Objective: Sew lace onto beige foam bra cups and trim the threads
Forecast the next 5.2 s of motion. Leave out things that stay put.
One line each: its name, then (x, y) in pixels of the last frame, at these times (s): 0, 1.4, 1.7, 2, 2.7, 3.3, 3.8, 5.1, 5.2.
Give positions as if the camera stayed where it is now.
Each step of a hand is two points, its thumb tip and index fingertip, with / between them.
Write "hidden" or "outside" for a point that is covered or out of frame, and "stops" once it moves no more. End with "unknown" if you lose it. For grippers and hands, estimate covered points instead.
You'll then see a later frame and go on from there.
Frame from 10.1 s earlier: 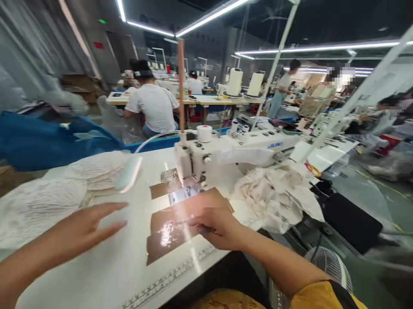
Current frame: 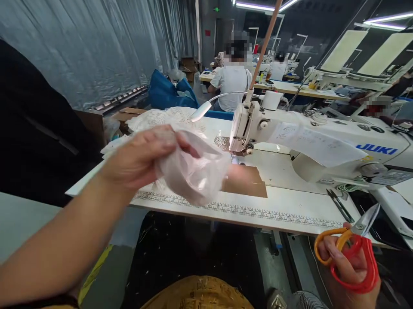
red and yellow scissors: hidden (208, 262) (207, 263) (207, 263) (213, 258) (220, 280) (241, 268) (223, 265) (223, 265)
beige foam bra cup with lace: hidden (173, 266) (172, 269) (173, 270) (176, 269) (184, 234) (172, 269) (180, 274) (180, 274)
beige foam bra cup with lace: hidden (210, 208) (210, 208) (210, 208) (210, 208) (214, 205) (173, 255) (183, 264) (183, 264)

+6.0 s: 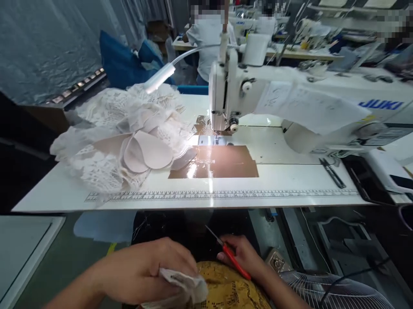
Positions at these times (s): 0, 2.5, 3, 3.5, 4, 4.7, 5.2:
red and yellow scissors: (228, 251) hidden hidden hidden (201, 209) (220, 255) (211, 256)
beige foam bra cup with lace: (177, 290) (257, 169) stops
beige foam bra cup with lace: (184, 285) (256, 166) stops
beige foam bra cup with lace: (155, 151) (141, 141) outside (141, 255) (180, 256) (181, 265) (180, 267)
beige foam bra cup with lace: hidden hidden hidden (208, 183) (206, 192) stops
left hand: (185, 308)/(197, 307) (120, 138)/(109, 138) unknown

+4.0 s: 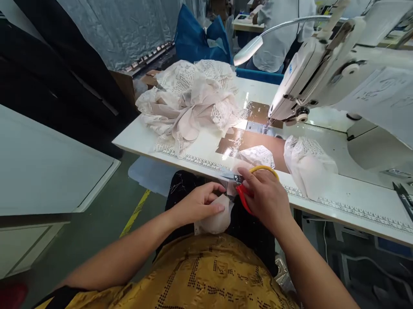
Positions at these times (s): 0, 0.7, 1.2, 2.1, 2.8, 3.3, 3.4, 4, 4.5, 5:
red and yellow scissors: (244, 184) (250, 229) (242, 226) (241, 226) (241, 226) (243, 224) (247, 225) (276, 235) (250, 214) (247, 216)
beige foam bra cup with lace: (256, 159) (256, 159) (256, 159) (256, 159) (256, 159) (256, 159) (256, 159) (250, 181) (220, 216) (219, 214)
left hand: (227, 207)/(225, 196) (222, 201)/(223, 210) (223, 203)/(220, 213) (222, 204)/(222, 213) (222, 204)/(222, 212) (223, 203)/(226, 210) (224, 205)/(228, 211) (223, 197)/(224, 207) (230, 215)/(225, 228) (225, 204)/(233, 209)
right hand: (244, 184)/(239, 169) (241, 237)/(234, 218) (231, 234)/(228, 209) (231, 231)/(231, 220) (229, 239)/(231, 220) (232, 228)/(235, 220) (235, 227)/(237, 218) (254, 231)/(257, 214) (235, 216)/(233, 205) (234, 219)/(233, 200)

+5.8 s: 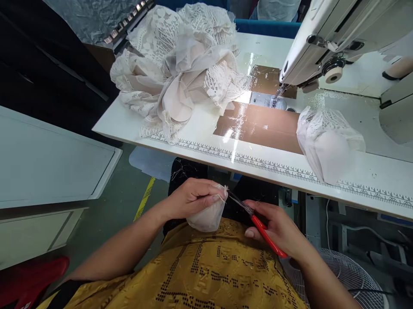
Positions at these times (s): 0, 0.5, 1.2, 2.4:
red and yellow scissors: (256, 221) (249, 219) (248, 220) (257, 209)
left hand: (219, 199)/(229, 201) (220, 203)/(231, 205) (222, 207)/(231, 209) unknown
right hand: (245, 232)/(240, 206) (237, 229)/(234, 208) (236, 226)/(240, 219) (247, 209)/(249, 208)

